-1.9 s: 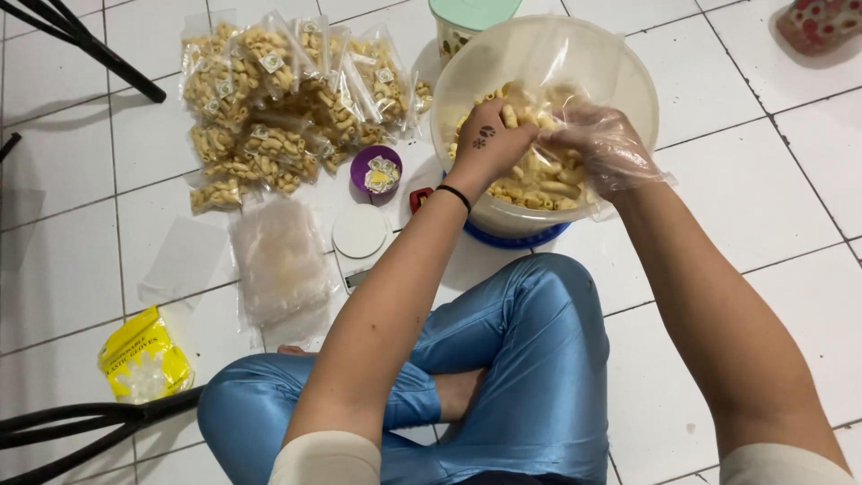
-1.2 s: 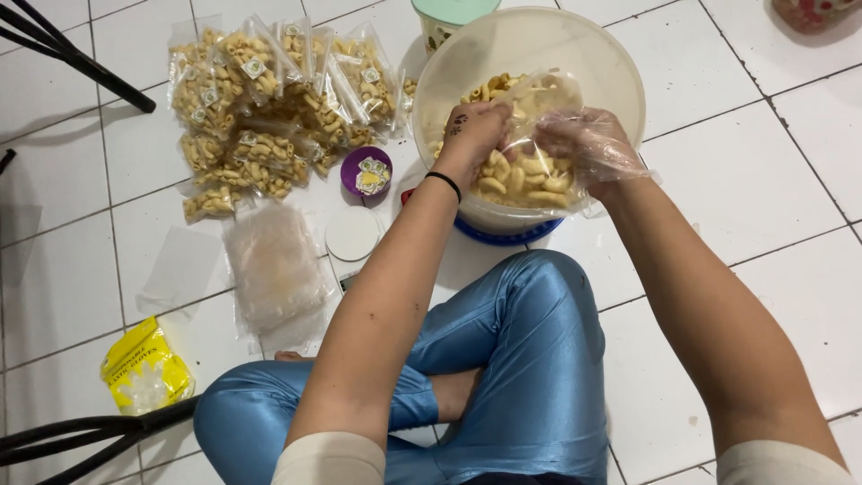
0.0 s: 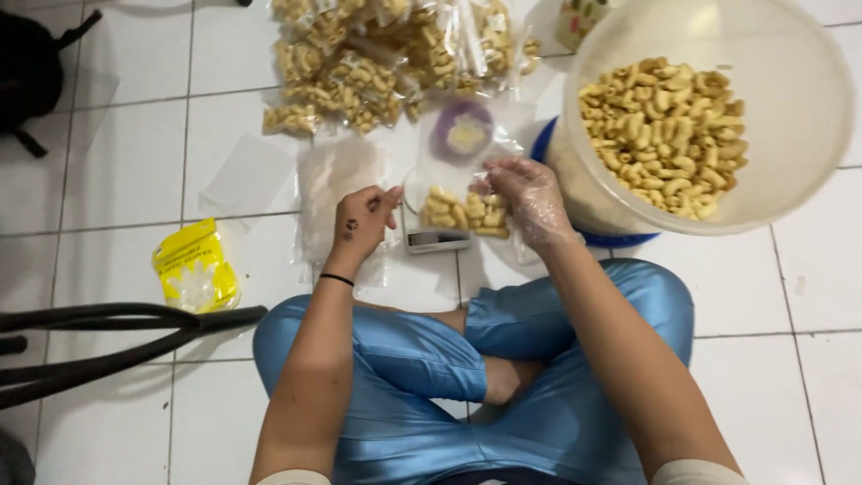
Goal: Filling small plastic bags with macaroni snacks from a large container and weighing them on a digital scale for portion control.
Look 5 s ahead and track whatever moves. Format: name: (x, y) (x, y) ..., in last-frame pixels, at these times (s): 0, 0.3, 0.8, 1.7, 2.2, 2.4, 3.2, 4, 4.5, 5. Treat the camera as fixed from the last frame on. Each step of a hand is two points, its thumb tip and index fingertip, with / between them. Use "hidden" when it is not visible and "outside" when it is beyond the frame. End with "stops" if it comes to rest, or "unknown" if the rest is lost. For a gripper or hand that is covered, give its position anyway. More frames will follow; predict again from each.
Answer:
clear plastic bag of macaroni snacks: (465, 182) (440, 182) (429, 181) (429, 181) (429, 181) (435, 182) (590, 140) (710, 152) (697, 167) (690, 150)
left hand: (400, 193)/(393, 217) (389, 188)/(385, 191) (395, 190)/(391, 193) (405, 206)/(401, 205) (397, 205)/(395, 204) (404, 208)/(401, 206) (557, 142)/(556, 134) (683, 134)/(677, 129) (686, 106)/(674, 101) (669, 98)/(667, 126)
right hand: (486, 174)/(484, 164) (456, 170)/(457, 163) (478, 199)/(482, 177) (485, 255)/(485, 251) (485, 208)/(489, 203) (461, 176)/(488, 173) (618, 153)/(624, 124) (714, 141)/(726, 130) (714, 164)/(711, 147) (746, 113)/(738, 108)

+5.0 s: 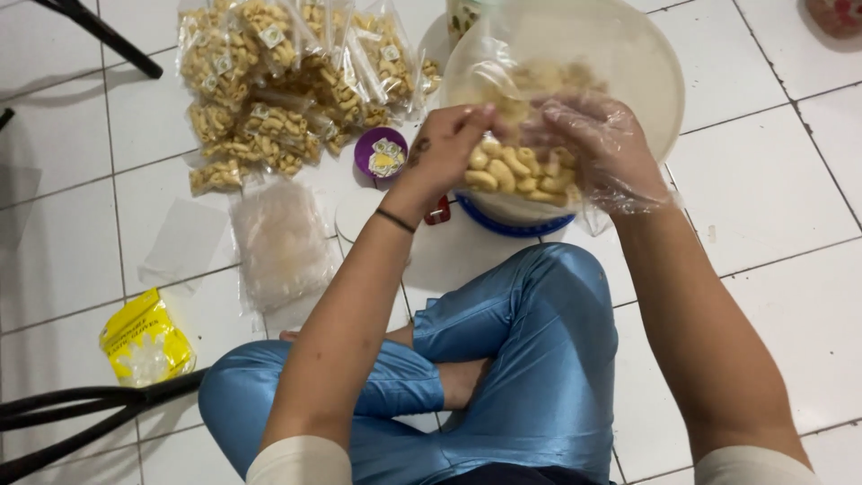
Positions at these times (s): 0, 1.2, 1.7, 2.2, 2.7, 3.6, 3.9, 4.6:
clear plastic bag of macaroni snacks: (521, 148) (348, 216) (349, 215) (352, 214) (347, 219) (360, 265) (362, 258) (383, 252)
left hand: (492, 108)/(506, 130) (315, 234)/(322, 230) (320, 234)/(325, 232) (337, 240)/(337, 239) (338, 230)/(344, 245) (339, 239)/(349, 246) (365, 243)/(353, 260) (384, 247)/(365, 264)
right hand: (541, 111)/(543, 107) (386, 217)/(390, 193) (425, 268)/(418, 257) (399, 242)/(406, 231) (361, 212)/(371, 190) (379, 282)/(358, 269) (382, 241)/(374, 235) (386, 231)/(387, 233)

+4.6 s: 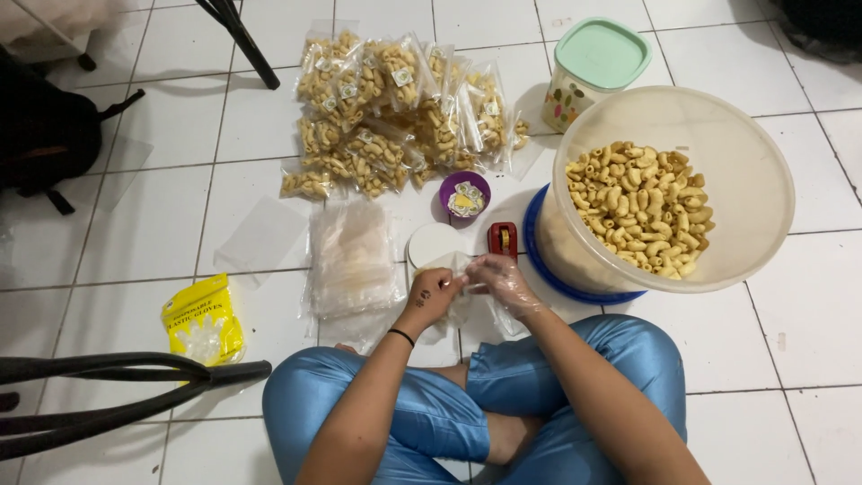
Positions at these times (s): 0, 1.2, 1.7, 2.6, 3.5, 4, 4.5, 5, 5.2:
clear plastic bag of macaroni snacks: (461, 286) (449, 281) (450, 281) (434, 248) stops
small yellow and white label: hidden hidden hidden hidden hidden hidden (475, 202) (447, 212) (443, 219)
left hand: (463, 281)/(442, 294) (437, 256)/(437, 269) (422, 246)/(437, 264) (400, 236)/(422, 243) (391, 230)/(409, 238) (389, 233)/(407, 239) stops
right hand: (467, 266)/(467, 268) (473, 263)/(473, 263) (471, 257)/(472, 260) (455, 188)/(448, 202) (475, 218)/(475, 218) (479, 225)/(476, 223) (476, 199)/(474, 200) (464, 201)/(461, 202) (454, 222)/(451, 216)

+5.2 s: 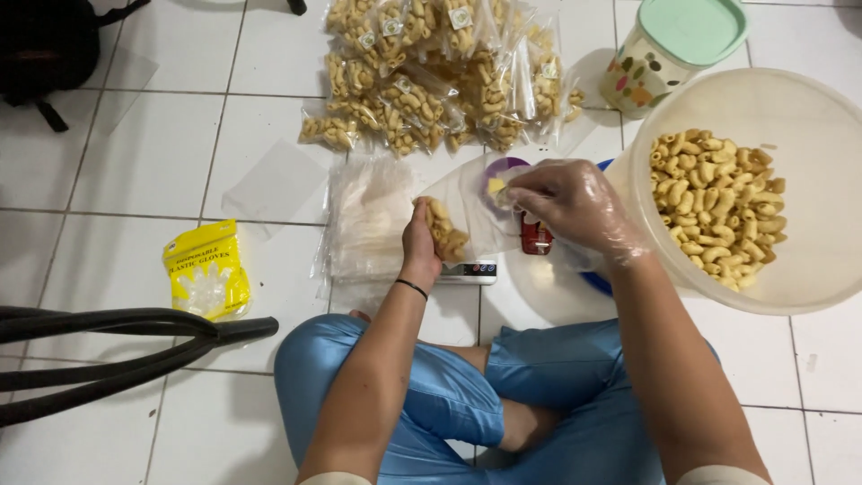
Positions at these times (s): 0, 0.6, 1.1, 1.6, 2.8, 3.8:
clear plastic bag of macaroni snacks: (461, 218) (452, 225) (454, 226) (475, 239) (485, 250) (495, 248)
left hand: (420, 198)/(435, 208) (426, 192)/(432, 200) (424, 194)/(432, 201) (477, 226)/(483, 243) (467, 214)/(474, 221) (469, 223)/(480, 228)
right hand: (515, 196)/(511, 187) (470, 222)/(462, 215) (466, 231)/(444, 220) (524, 243)/(532, 161) (509, 249)/(515, 249) (526, 209)/(526, 211)

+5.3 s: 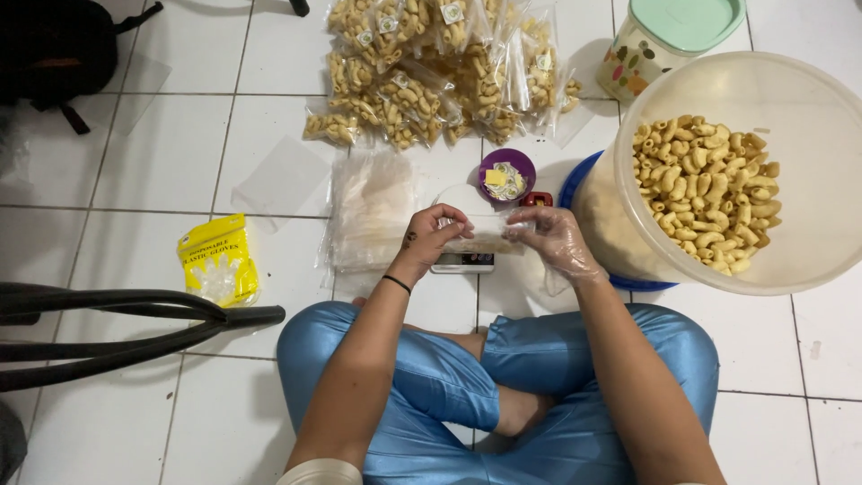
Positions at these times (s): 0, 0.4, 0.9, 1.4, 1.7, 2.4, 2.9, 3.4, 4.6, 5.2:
clear plastic bag of macaroni snacks: (478, 237) (478, 241) (482, 238) (483, 244) (481, 238) (481, 241) (484, 255) (482, 246) stops
left hand: (462, 226)/(465, 218) (461, 222)/(462, 216) (459, 223)/(460, 214) (451, 219)/(458, 209) (446, 219)/(455, 213) (456, 220)/(453, 218) (467, 243)/(471, 236) (456, 218)/(464, 215) (449, 217)/(459, 208) (455, 221)/(459, 215)
right hand: (505, 237)/(506, 219) (518, 223)/(518, 215) (522, 222)/(523, 209) (524, 225)/(521, 212) (527, 229)/(523, 215) (522, 225)/(521, 217) (507, 240)/(506, 233) (520, 224)/(516, 220) (522, 223)/(515, 217) (516, 230)/(513, 222)

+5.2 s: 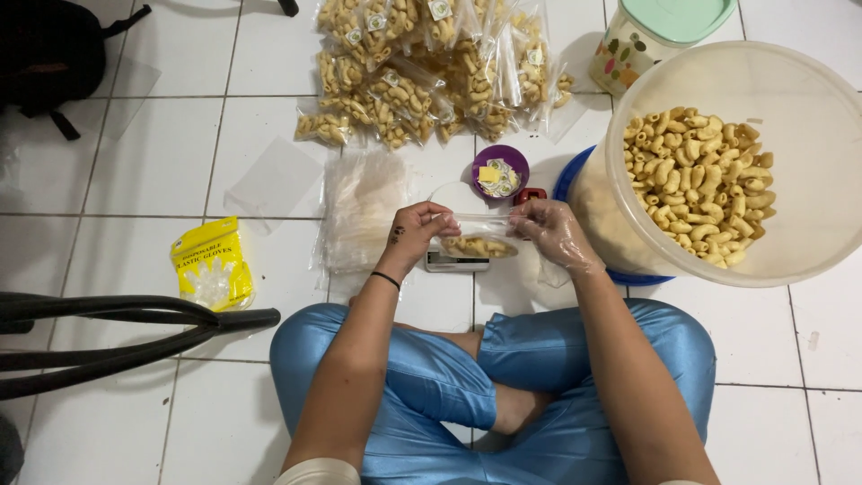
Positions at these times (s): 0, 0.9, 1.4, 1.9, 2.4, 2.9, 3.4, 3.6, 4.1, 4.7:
clear plastic bag of macaroni snacks: (480, 237) (481, 240) (480, 253) (484, 249) stops
left hand: (449, 218)/(452, 211) (451, 223)/(452, 213) (463, 235)/(464, 227) (465, 233)/(467, 226) (464, 231)/(462, 226) (468, 229)/(475, 224) (461, 231)/(471, 218) (451, 229)/(468, 218) (457, 234)/(460, 224) (462, 234)/(466, 231)
right hand: (510, 224)/(506, 217) (515, 222)/(513, 220) (497, 244)/(492, 236) (504, 230)/(500, 226) (504, 233)/(498, 227) (500, 227)/(498, 226) (510, 232)/(505, 223) stops

